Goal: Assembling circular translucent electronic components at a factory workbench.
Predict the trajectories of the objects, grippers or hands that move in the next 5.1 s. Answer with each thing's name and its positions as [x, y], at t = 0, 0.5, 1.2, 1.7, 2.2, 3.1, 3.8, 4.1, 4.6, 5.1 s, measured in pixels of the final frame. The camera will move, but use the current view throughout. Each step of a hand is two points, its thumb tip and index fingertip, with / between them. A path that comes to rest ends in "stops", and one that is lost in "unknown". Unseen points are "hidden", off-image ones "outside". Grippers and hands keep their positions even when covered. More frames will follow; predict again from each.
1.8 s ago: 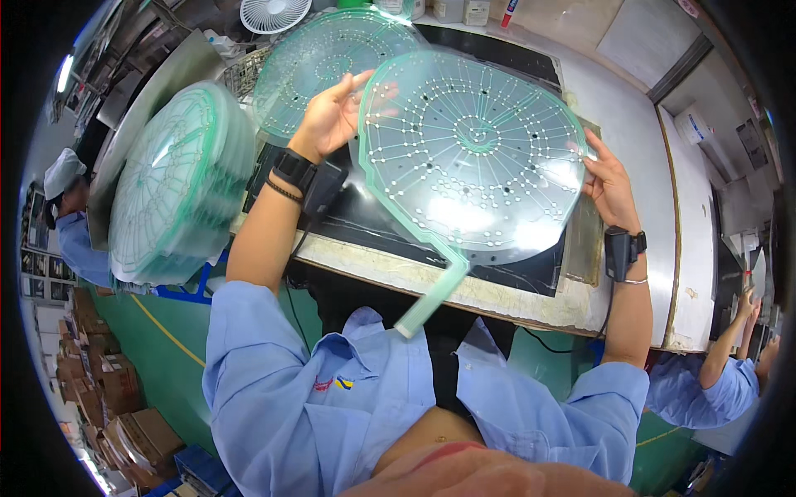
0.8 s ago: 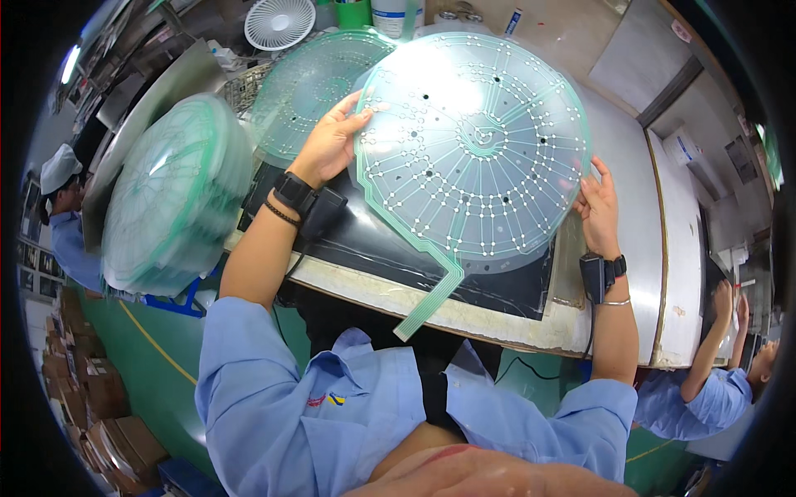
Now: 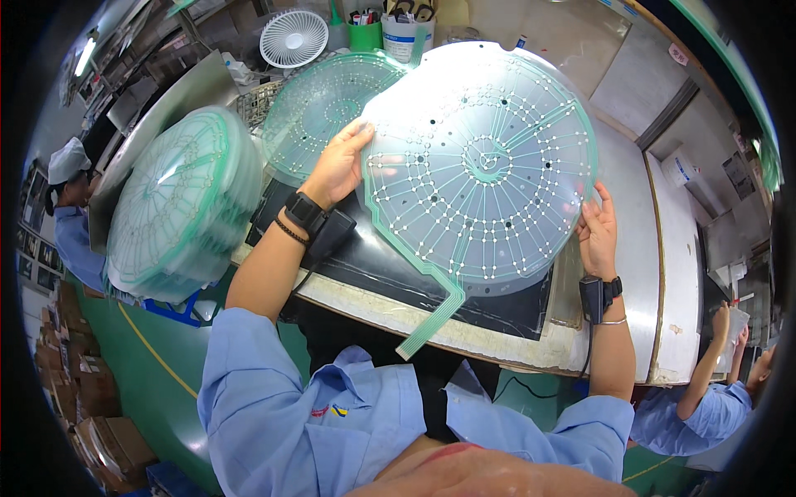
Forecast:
left hand: [369, 127]/[385, 116] [346, 112]/[383, 119] [369, 132]/[384, 128] [368, 128]/[385, 124] [378, 133]/[389, 119] [364, 132]/[372, 116] [364, 134]/[374, 124] [366, 134]/[375, 126] [372, 136]/[383, 134] [371, 136]/[381, 132]
right hand: [586, 204]/[591, 181] [586, 205]/[590, 183] [584, 205]/[587, 183] [587, 203]/[592, 181] [587, 206]/[591, 184] [603, 212]/[585, 186] [588, 210]/[566, 186] [578, 212]/[560, 187] [562, 217]/[554, 190] [559, 216]/[555, 191]

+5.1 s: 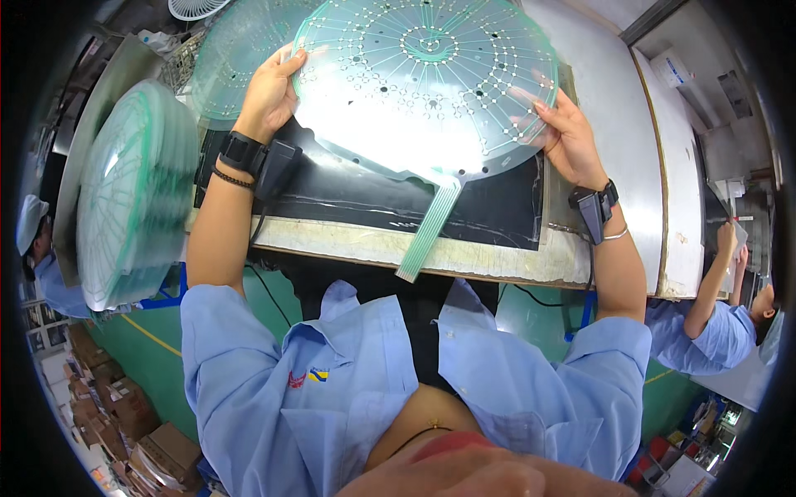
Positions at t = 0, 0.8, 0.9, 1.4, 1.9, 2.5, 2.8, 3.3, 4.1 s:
round translucent green circuit sheet: [428, 47] [434, 26] [435, 24] [435, 26] [436, 26] [436, 29] [438, 31] [433, 64] [428, 67]
left hand: [302, 51]/[315, 44] [293, 42]/[297, 25] [293, 42]/[297, 25] [293, 43]/[299, 25] [295, 43]/[299, 26] [299, 44]/[302, 27] [305, 44]/[306, 29] [314, 56]/[323, 48] [312, 61]/[321, 53]
right hand: [542, 103]/[533, 77] [546, 102]/[545, 70] [546, 102]/[545, 70] [545, 105]/[546, 71] [544, 104]/[545, 72] [543, 105]/[545, 71] [543, 106]/[545, 72] [597, 78]/[591, 60] [440, 386]/[414, 361]

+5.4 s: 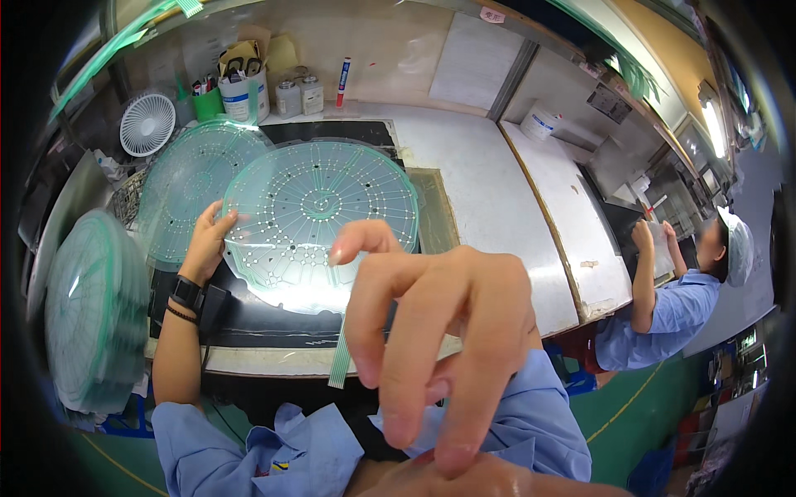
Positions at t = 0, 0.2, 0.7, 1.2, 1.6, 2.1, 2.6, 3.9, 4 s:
right hand: [449, 413]/[457, 450] [420, 418]/[458, 460] [423, 408]/[441, 441] [660, 428]/[596, 465] [658, 414]/[594, 466] [671, 414]/[634, 457] [675, 434]/[654, 451] [532, 493]/outside [531, 491]/[535, 495]

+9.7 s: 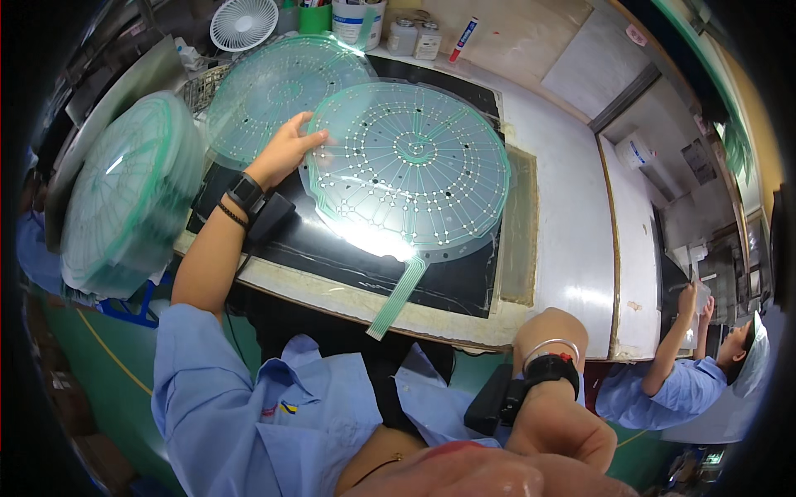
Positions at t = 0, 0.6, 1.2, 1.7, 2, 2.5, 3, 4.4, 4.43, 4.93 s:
left hand: [325, 133]/[324, 119] [326, 132]/[322, 117] [327, 132]/[326, 118] [333, 132]/[330, 119] [329, 133]/[325, 119] [333, 132]/[330, 118] [331, 133]/[330, 120] [342, 118]/[344, 72] [364, 138]/[375, 90] [529, 370]/[572, 333]
right hand: outside outside outside [619, 494]/[635, 493] [628, 482]/[642, 467] unknown

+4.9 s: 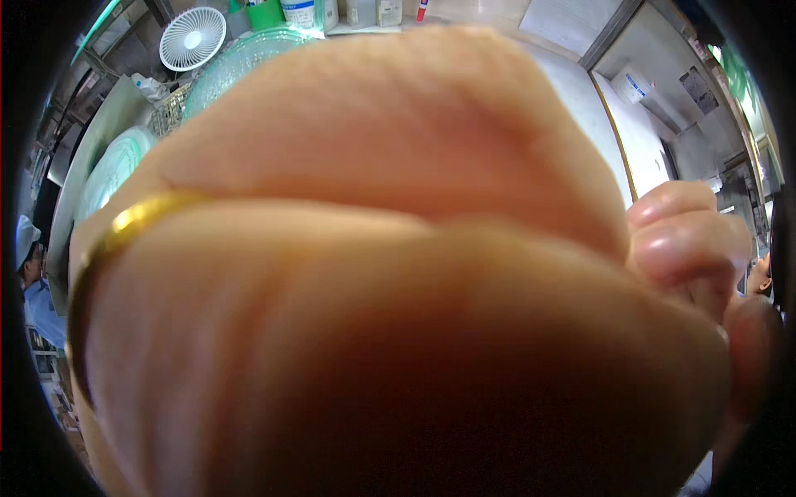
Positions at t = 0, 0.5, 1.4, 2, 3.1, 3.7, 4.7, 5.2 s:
left hand: [547, 405]/[610, 365] outside outside [272, 444]/[306, 446] [295, 285]/[292, 273] [321, 313]/[303, 296] [343, 345]/[341, 338] [308, 182]/[311, 137]
right hand: [603, 400]/[670, 374] [641, 332]/[626, 326] unknown

